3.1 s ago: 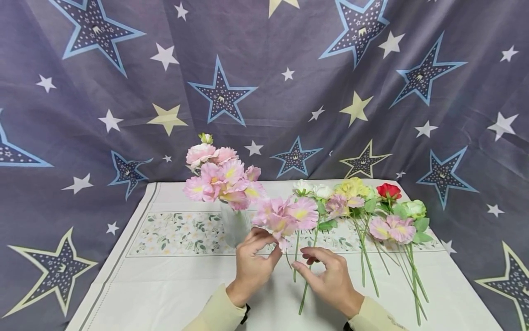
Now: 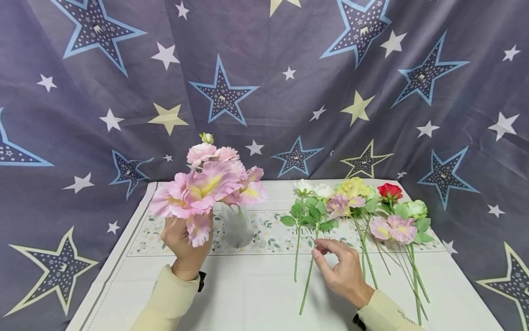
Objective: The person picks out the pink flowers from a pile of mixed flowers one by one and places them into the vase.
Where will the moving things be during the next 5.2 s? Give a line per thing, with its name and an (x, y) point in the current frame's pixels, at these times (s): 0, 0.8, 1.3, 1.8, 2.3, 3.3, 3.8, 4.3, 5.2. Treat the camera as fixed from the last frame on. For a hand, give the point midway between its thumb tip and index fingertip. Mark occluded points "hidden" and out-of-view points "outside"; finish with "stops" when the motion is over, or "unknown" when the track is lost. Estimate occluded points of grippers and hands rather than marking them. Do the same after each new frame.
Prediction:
right hand: (307, 245) (307, 245) (306, 246) (306, 246) (308, 244) (314, 243) (320, 241) (326, 239) (349, 224)

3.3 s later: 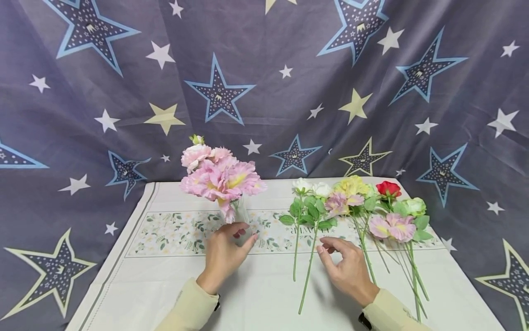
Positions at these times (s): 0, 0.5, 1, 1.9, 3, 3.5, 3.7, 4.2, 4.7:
pink iris flower: (340, 204) (340, 204) (340, 204) (340, 204) (339, 205) (339, 205) (339, 205) (339, 204) (340, 193)
left hand: (248, 231) (256, 239) (262, 245) (261, 252) stops
right hand: (312, 242) (318, 241) (325, 238) (348, 223) (356, 225) (356, 225) (356, 227) (355, 227) (350, 219)

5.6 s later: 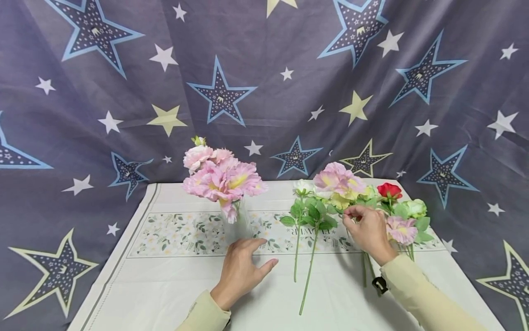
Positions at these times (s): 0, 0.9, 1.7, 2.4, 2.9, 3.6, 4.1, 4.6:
pink iris flower: (338, 183) (330, 190) (313, 209) (303, 219) (299, 222) (293, 228) (282, 226) (274, 222)
left hand: (266, 249) (271, 247) (282, 240) (287, 235) (289, 234) (277, 235) (268, 230) (261, 228)
right hand: (337, 214) (319, 223) (301, 238) (292, 241) (291, 244) (296, 248) (308, 243) (317, 241)

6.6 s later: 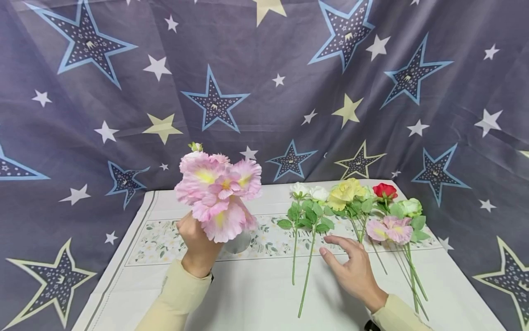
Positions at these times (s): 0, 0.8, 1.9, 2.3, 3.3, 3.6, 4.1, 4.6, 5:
pink iris flower: (222, 192) (224, 189) (239, 195) (245, 196) stops
right hand: (316, 242) (315, 245) (314, 246) (313, 245) (318, 244) (321, 243) (329, 242) (341, 241) (357, 240)

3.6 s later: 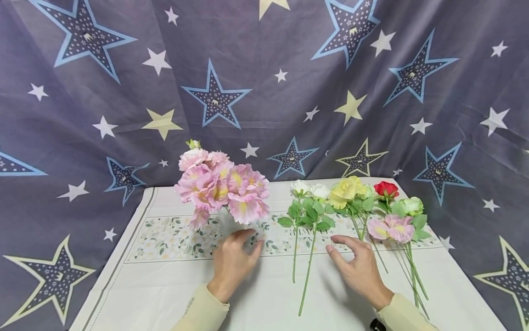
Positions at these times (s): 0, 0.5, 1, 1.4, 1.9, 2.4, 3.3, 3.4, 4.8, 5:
pink iris flower: (391, 228) (391, 228) (391, 228) (391, 228) (391, 228) (391, 228) (391, 228) (391, 228) (390, 215) (388, 210)
left hand: (253, 235) (260, 241) (260, 244) (258, 244) stops
right hand: (322, 242) (331, 241) (342, 240) (359, 239) (390, 242) (408, 253) (401, 266) (401, 267) (390, 251) (385, 246)

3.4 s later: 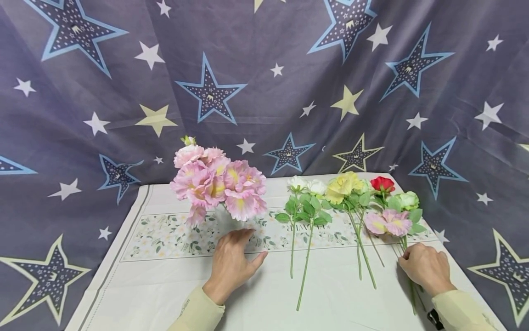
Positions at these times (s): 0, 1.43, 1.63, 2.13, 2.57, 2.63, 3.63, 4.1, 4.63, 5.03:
pink iris flower: (388, 223) (386, 210) (385, 205) (377, 197) (369, 190) (367, 190) (347, 187) (342, 187) (331, 190) (321, 194)
left hand: (254, 241) (253, 243) (253, 243) (252, 243) (253, 243) (253, 243) (255, 243) (256, 242) (261, 242) (266, 242)
right hand: (397, 261) (386, 245) (382, 241) (370, 232) (359, 227) (358, 226) (331, 223) (324, 223) (311, 226) (301, 230)

